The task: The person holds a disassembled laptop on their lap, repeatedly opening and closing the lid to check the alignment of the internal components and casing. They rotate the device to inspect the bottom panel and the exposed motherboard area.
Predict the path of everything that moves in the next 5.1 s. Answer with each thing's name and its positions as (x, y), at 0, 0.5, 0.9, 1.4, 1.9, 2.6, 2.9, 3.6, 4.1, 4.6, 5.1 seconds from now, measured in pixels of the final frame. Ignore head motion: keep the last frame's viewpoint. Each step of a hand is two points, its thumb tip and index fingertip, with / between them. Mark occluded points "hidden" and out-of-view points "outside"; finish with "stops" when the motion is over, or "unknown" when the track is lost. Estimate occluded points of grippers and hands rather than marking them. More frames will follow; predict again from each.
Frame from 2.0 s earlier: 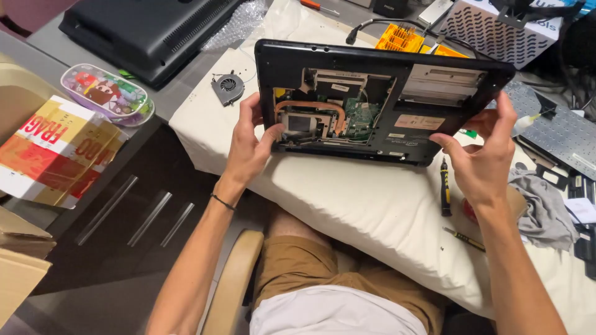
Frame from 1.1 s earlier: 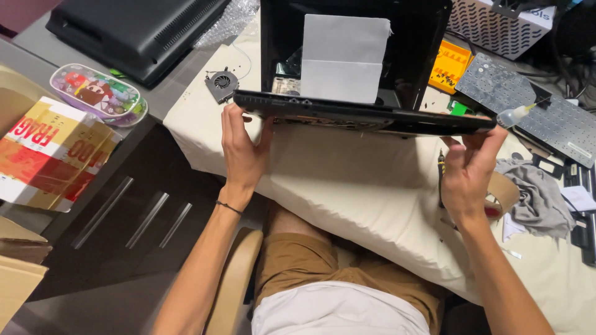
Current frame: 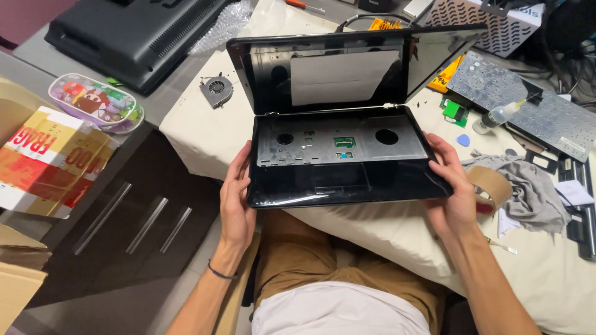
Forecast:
black disassembled laptop: (340, 119) (343, 150) (343, 160) (343, 159) (351, 143) (352, 130) (353, 129) (347, 145) (347, 146) (349, 125) (350, 120)
left hand: (250, 180)/(248, 144) (265, 182)/(251, 154) (257, 181)/(256, 159) (311, 145)/(283, 109) (326, 90)/(297, 89) (320, 56)/(291, 58) (320, 53)/(294, 54) (328, 91)/(297, 99) (329, 93)/(298, 102) (326, 43)/(294, 57) (325, 30)/(293, 46)
right hand: (433, 163)/(431, 137) (420, 159)/(429, 137) (412, 162)/(422, 144) (336, 225)/(346, 186) (327, 221)/(329, 180) (331, 222)/(330, 180) (331, 223)/(330, 181) (374, 145)/(390, 117) (373, 145)/(391, 116) (372, 144)/(386, 118) (373, 144)/(386, 117)

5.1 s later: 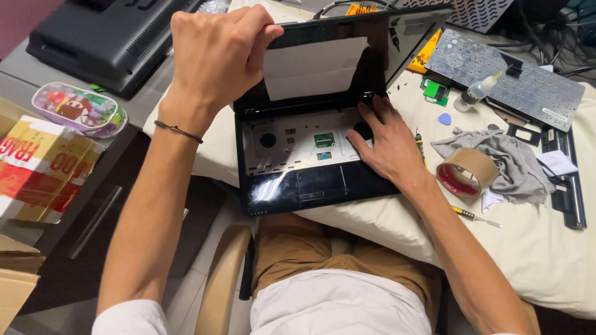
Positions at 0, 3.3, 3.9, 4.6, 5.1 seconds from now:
black disassembled laptop: (321, 110) (314, 104) (309, 104) stops
right hand: (350, 132)/(361, 104) (350, 139)/(357, 117) (339, 185)/(337, 165) (344, 197)/(341, 168) (358, 196)/(365, 155)

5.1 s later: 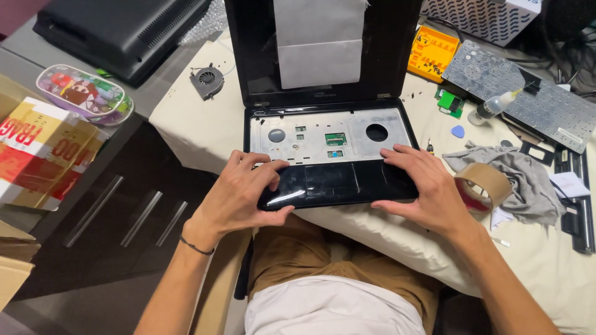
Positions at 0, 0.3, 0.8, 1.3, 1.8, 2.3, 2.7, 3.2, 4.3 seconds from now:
left hand: (291, 205)/(271, 190) (291, 206)/(270, 193) (294, 211)/(271, 197) (294, 209)/(274, 188) (292, 213)/(242, 162) (281, 222)/(247, 184) (274, 221)/(248, 186) (269, 222)/(248, 186) (263, 219)/(249, 191)
right hand: (372, 202)/(382, 161) (371, 207)/(383, 161) (377, 207)/(388, 159) (382, 199)/(389, 160) (382, 200)/(390, 161) (360, 210)/(361, 177) (292, 220)/(284, 186) (280, 219)/(274, 189) (279, 217)/(269, 188)

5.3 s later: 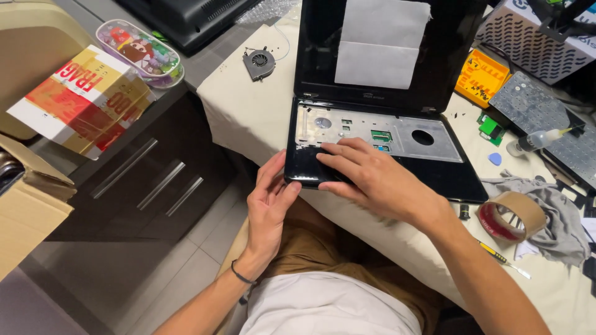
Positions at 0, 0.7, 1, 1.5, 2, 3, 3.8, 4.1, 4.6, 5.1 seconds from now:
black disassembled laptop: (377, 102) (377, 93) (378, 94) (376, 95) (376, 94) (377, 92) (374, 90) (375, 89) (374, 74) (366, 65)
left hand: (299, 183)/(286, 154) (302, 156)/(288, 134) (303, 152)/(289, 132) (302, 149)/(289, 130) (301, 147)/(291, 130) (301, 144)/(291, 131) (300, 147)/(291, 128) (313, 157)/(289, 130) (303, 127)/(294, 122) (310, 126)/(296, 119)
right hand: (324, 183)/(316, 158) (364, 156)/(350, 140) (367, 153)/(353, 137) (365, 151)/(353, 133) (367, 153)/(355, 129) (408, 153)/(401, 131) (407, 154)/(400, 132) (409, 159)/(399, 134) (424, 142)/(408, 122) (438, 132)/(415, 115)

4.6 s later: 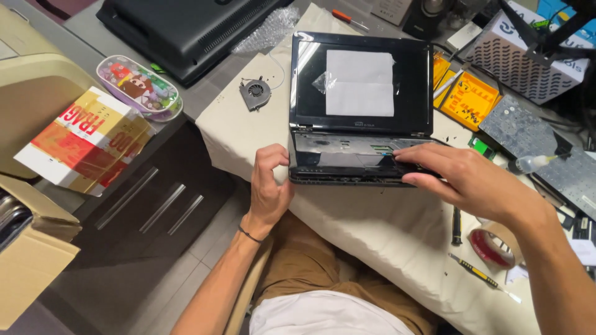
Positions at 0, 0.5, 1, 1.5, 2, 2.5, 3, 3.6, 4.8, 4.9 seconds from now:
black disassembled laptop: (361, 116) (353, 106) (352, 110) (353, 108) (354, 106) (356, 104) (360, 105) (372, 126) (369, 140) (370, 138)
left hand: (296, 166)/(286, 162) (302, 165)/(288, 159) (305, 163)/(283, 171) (302, 164)/(286, 175) (301, 165)/(286, 175) (304, 165)/(285, 173) (310, 176)/(285, 160) (299, 234)/(287, 205) (362, 243)/(352, 204) (361, 243)/(352, 204)
right hand: (410, 181)/(395, 159) (423, 172)/(402, 152) (429, 168)/(407, 149) (422, 183)/(408, 152) (414, 175)/(404, 151) (416, 166)/(402, 147) (415, 173)/(400, 152) (385, 235)/(386, 196) (387, 243)/(395, 212) (388, 241)/(396, 210)

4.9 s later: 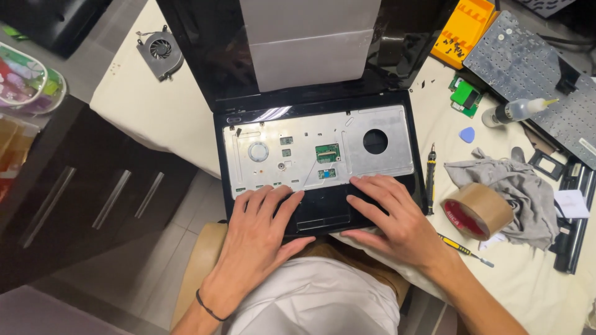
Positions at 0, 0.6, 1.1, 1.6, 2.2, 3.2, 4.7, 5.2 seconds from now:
left hand: (313, 236)/(299, 194) (317, 233)/(303, 194) (318, 235)/(305, 193) (315, 234)/(302, 193) (312, 237)/(305, 194) (318, 232)/(295, 199) (286, 248)/(256, 217) (280, 246)/(257, 208)
right hand: (343, 233)/(350, 197) (341, 233)/(353, 197) (340, 235)/(352, 198) (341, 233)/(363, 195) (342, 234)/(370, 204) (340, 233)/(372, 207) (340, 234)/(377, 197) (341, 235)/(370, 196)

